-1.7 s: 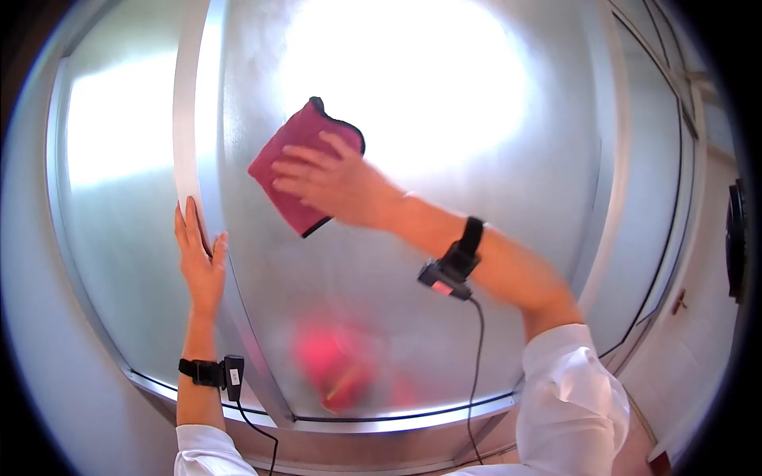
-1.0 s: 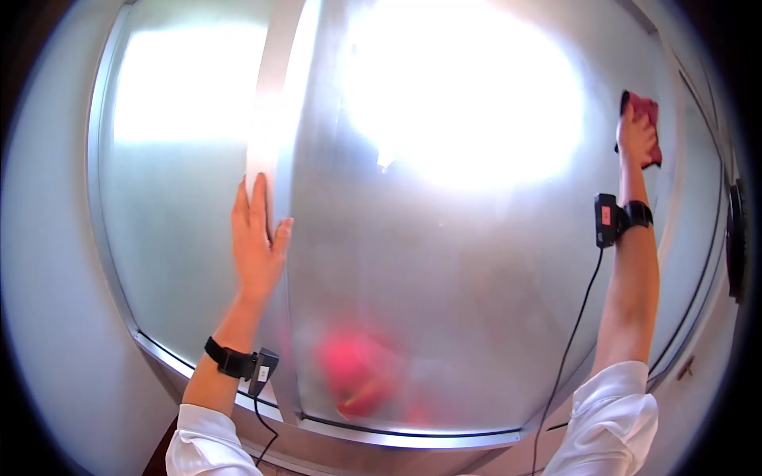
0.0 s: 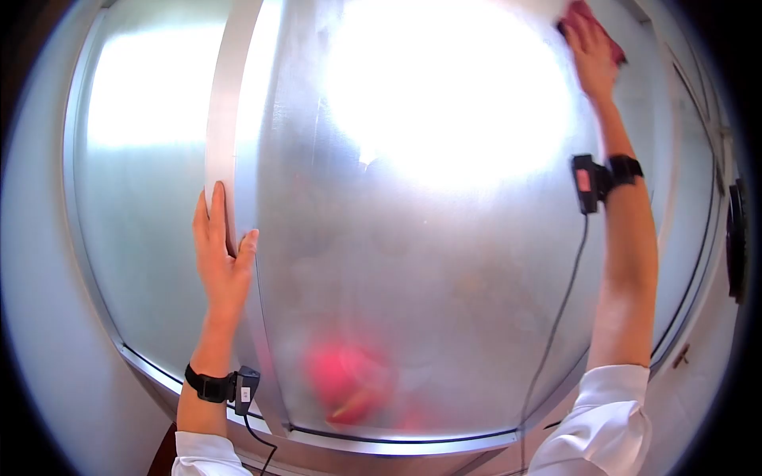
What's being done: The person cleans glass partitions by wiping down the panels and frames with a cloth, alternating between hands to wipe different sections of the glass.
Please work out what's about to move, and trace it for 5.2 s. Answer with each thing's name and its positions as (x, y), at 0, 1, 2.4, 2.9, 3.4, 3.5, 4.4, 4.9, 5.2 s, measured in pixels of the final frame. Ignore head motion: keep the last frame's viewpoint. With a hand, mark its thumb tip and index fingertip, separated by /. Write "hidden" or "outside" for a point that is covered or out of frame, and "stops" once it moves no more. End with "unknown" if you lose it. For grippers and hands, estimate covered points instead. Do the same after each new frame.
dark red cleaning cloth: (592, 33) hidden (575, 276) (325, 273) (476, 301) (549, 286) (305, 363) (538, 321) (609, 295)
left hand: (250, 230)/(220, 186) (268, 215)/(239, 165) (308, 405)/(321, 380) outside outside outside (260, 197)/(235, 146) (262, 198)/(242, 157) (266, 200)/(240, 157)
right hand: (569, 38)/(570, 17) (425, 50)/(445, 19) (556, 280)/(579, 260) (311, 312)/(297, 279) (453, 337)/(452, 307) (519, 312)/(535, 284) (301, 384)/(284, 363) (509, 342)/(528, 316) (593, 284)/(613, 275)

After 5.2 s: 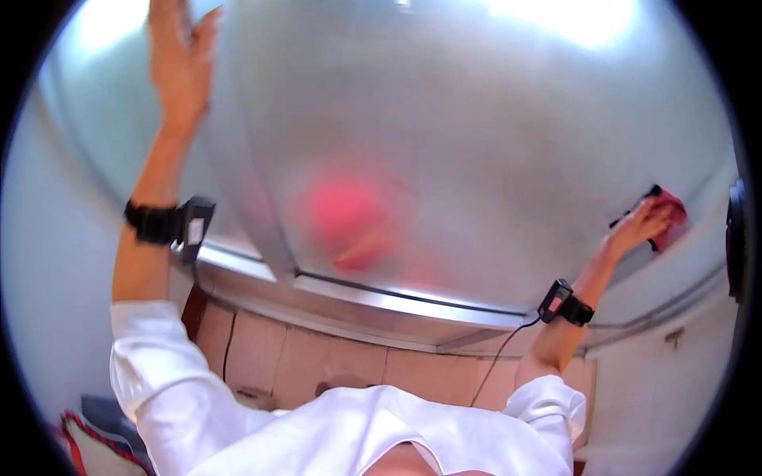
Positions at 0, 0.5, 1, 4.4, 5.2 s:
dark red cleaning cloth: (657, 218) (303, 49) (503, 234) hidden hidden
right hand: (645, 193)/(667, 199) (297, 107)/(270, 46) (481, 249)/(483, 230) unknown

